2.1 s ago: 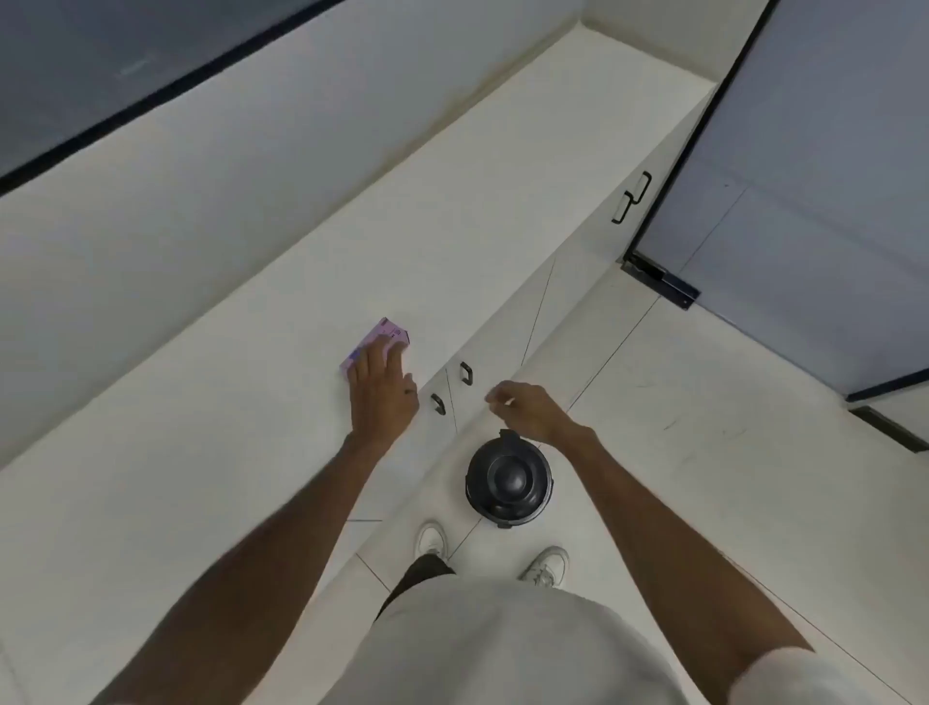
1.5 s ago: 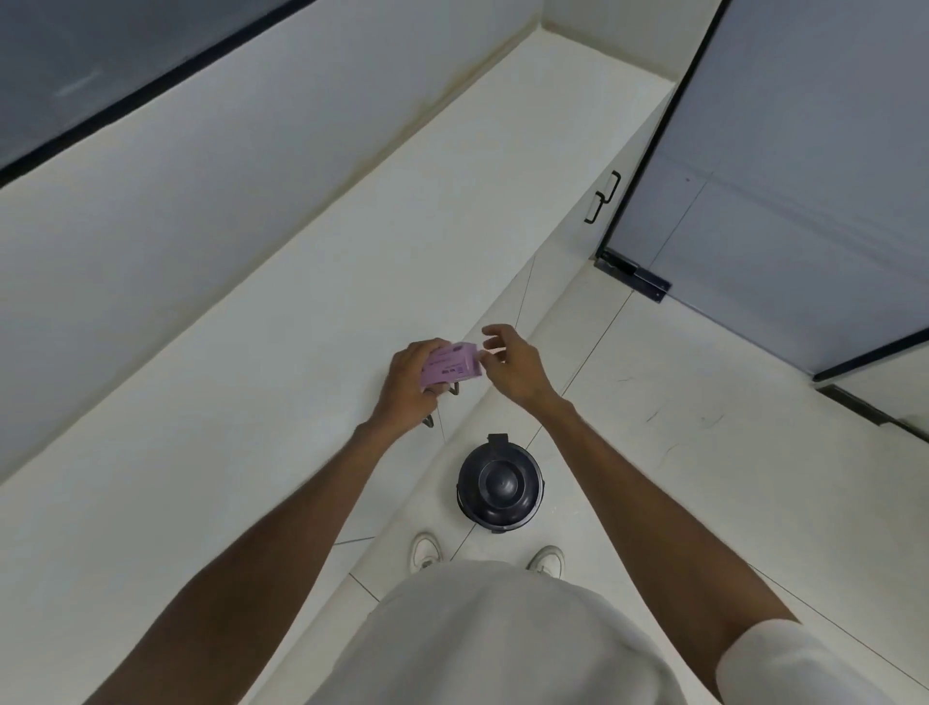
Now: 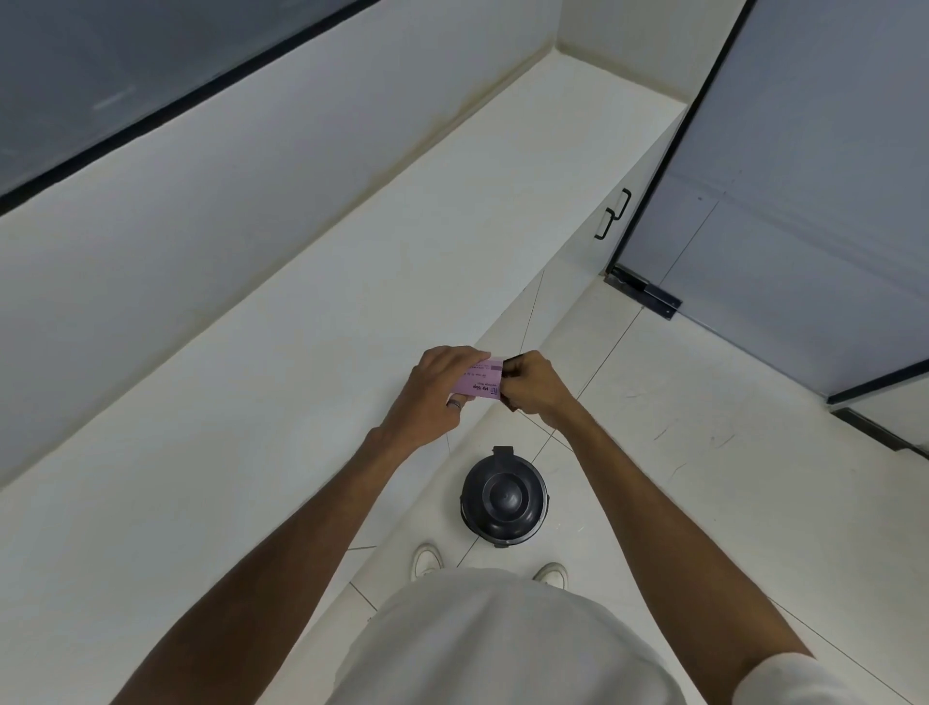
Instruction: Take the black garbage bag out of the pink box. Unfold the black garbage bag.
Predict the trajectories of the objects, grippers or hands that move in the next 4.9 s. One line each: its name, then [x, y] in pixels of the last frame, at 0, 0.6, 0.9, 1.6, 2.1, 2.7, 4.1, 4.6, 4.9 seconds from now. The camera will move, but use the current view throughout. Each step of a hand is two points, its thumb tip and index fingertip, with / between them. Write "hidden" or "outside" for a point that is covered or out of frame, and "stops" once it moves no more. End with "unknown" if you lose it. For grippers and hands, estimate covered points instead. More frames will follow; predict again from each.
pink box: [478, 378] [459, 364] [381, 359] [355, 379] stops
black garbage bag: [509, 375] [487, 365] [524, 319] [525, 351] [582, 366] [583, 359] [528, 419] [491, 459] [496, 421]
left hand: [456, 402]/[480, 354] [440, 393]/[452, 342] [368, 390]/[354, 350] [521, 357]/[519, 340] [537, 387]/[539, 369] [459, 352]/[482, 360] [484, 399]/[488, 392] [492, 447]/[503, 427] [504, 423]/[475, 415]
right hand: [501, 384]/[487, 391] [499, 373]/[489, 379] [549, 346]/[531, 334] [534, 375]/[522, 367] [626, 347]/[613, 339] [700, 369]/[703, 359] [600, 402]/[630, 385] [502, 435]/[497, 430] [505, 469]/[486, 449]

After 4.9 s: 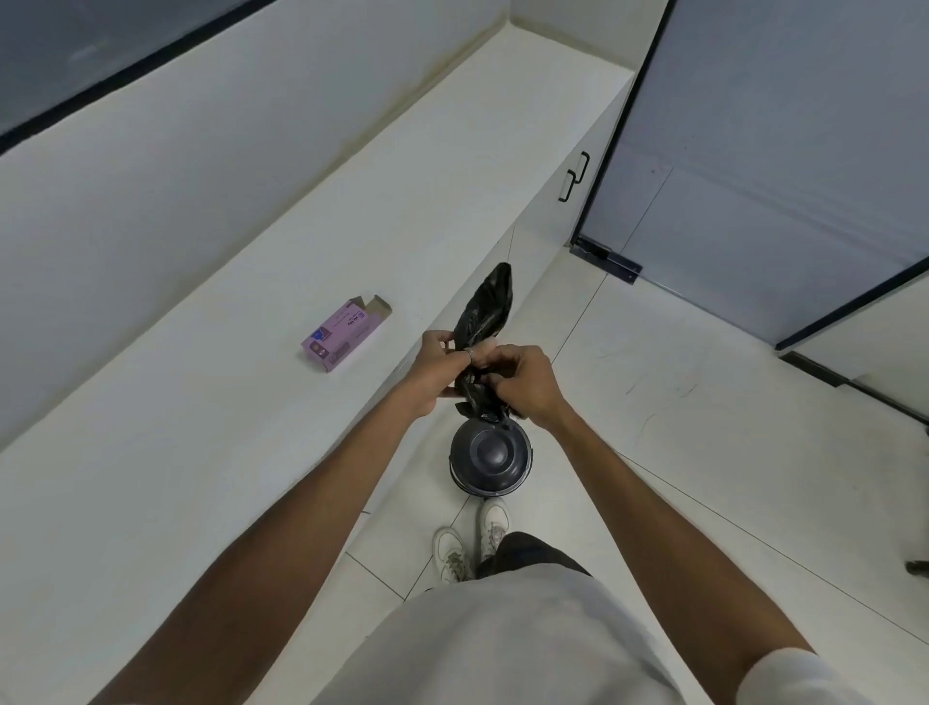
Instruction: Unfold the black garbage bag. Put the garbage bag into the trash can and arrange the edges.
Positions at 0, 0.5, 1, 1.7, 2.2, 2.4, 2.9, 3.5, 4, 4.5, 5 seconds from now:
black garbage bag: [483, 342] [476, 350] [496, 388] [495, 469] [494, 461] stops
left hand: [492, 339]/[464, 341] [443, 338]/[448, 337] [446, 382]/[453, 359] [484, 460]/[469, 450] [461, 466]/[460, 454] [480, 473]/[461, 447] [463, 492]/[457, 452] [454, 467]/[448, 454] [457, 481]/[455, 476] [459, 441]/[463, 441] [488, 436]/[480, 420]
right hand: [495, 385]/[476, 368] [546, 361]/[537, 345] [525, 409]/[529, 390] [510, 472]/[518, 441] [525, 461]/[526, 446] [510, 481]/[523, 448] [525, 486]/[529, 446] [530, 468]/[532, 443] [535, 470]/[534, 456] [532, 434]/[538, 436] [505, 425]/[506, 428]

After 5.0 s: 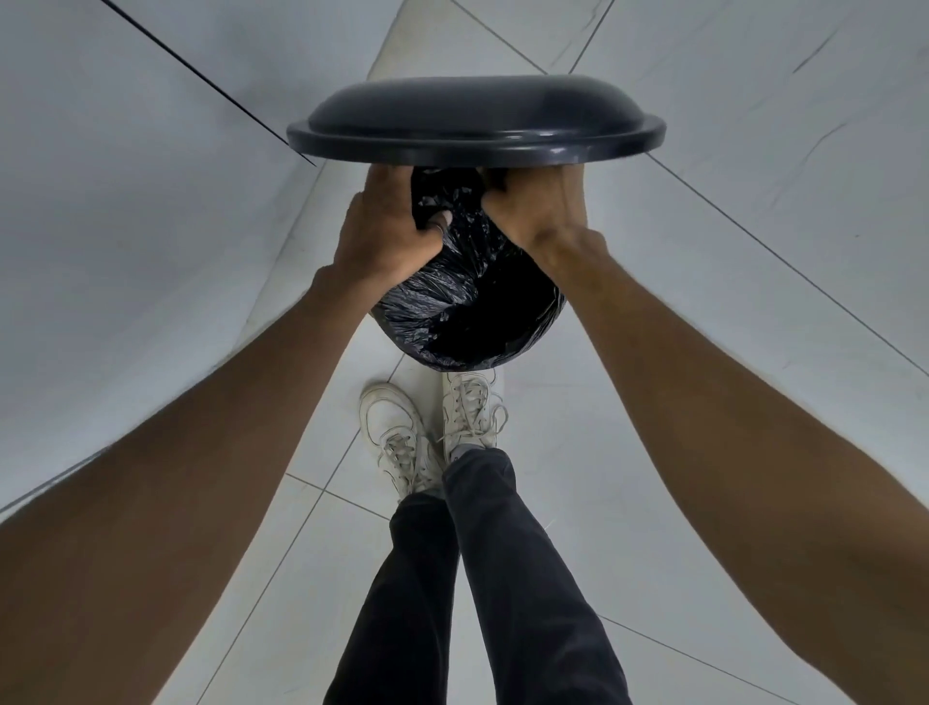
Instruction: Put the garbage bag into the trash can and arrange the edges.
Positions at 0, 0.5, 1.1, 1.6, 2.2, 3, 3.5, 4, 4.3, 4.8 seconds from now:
black garbage bag: [469, 279] [480, 270] [487, 260] [477, 259] [476, 278] [475, 252] [470, 258] [470, 254] [476, 248] [479, 248]
left hand: [449, 216]/[425, 160] [448, 185]/[430, 174] [445, 243]/[425, 159] [445, 267]/[418, 153] [437, 315]/[388, 191] [413, 189]/[406, 173] [436, 155]/[428, 149] [428, 155]/[419, 152] stops
right hand: [505, 177]/[507, 189] [462, 222]/[445, 229] [428, 266]/[444, 265] [482, 272]/[550, 210] [533, 357]/[557, 226] [586, 238]/[541, 218] [497, 116]/[509, 163] [520, 168]/[537, 140] [534, 314]/[565, 321] [543, 348]/[538, 344]

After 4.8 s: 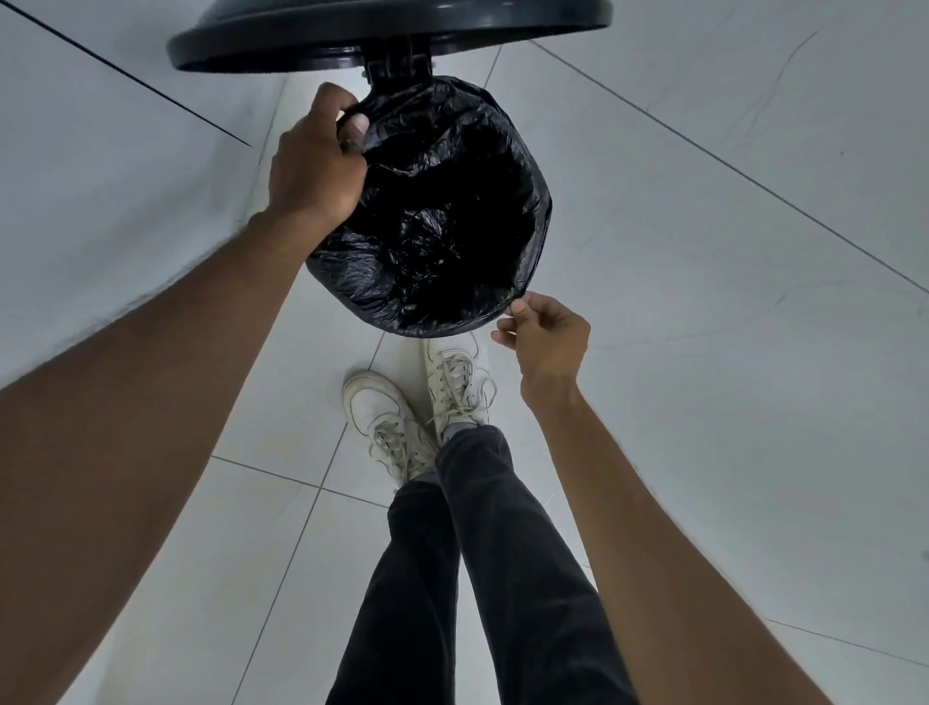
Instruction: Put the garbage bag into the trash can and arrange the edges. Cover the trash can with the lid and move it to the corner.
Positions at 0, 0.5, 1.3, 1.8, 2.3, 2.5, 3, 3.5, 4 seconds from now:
black pedal trash can with lid: [431, 208] [431, 208] [423, 214] [444, 195] outside outside outside outside outside
left hand: [353, 117]/[347, 114] [350, 123]/[328, 116] [295, 247]/[309, 248] [400, 252]/[361, 302] outside outside outside outside outside
right hand: [517, 312]/[511, 307] [547, 227]/[556, 193] [561, 271]/[508, 272] [489, 330]/[496, 321] outside outside outside outside outside

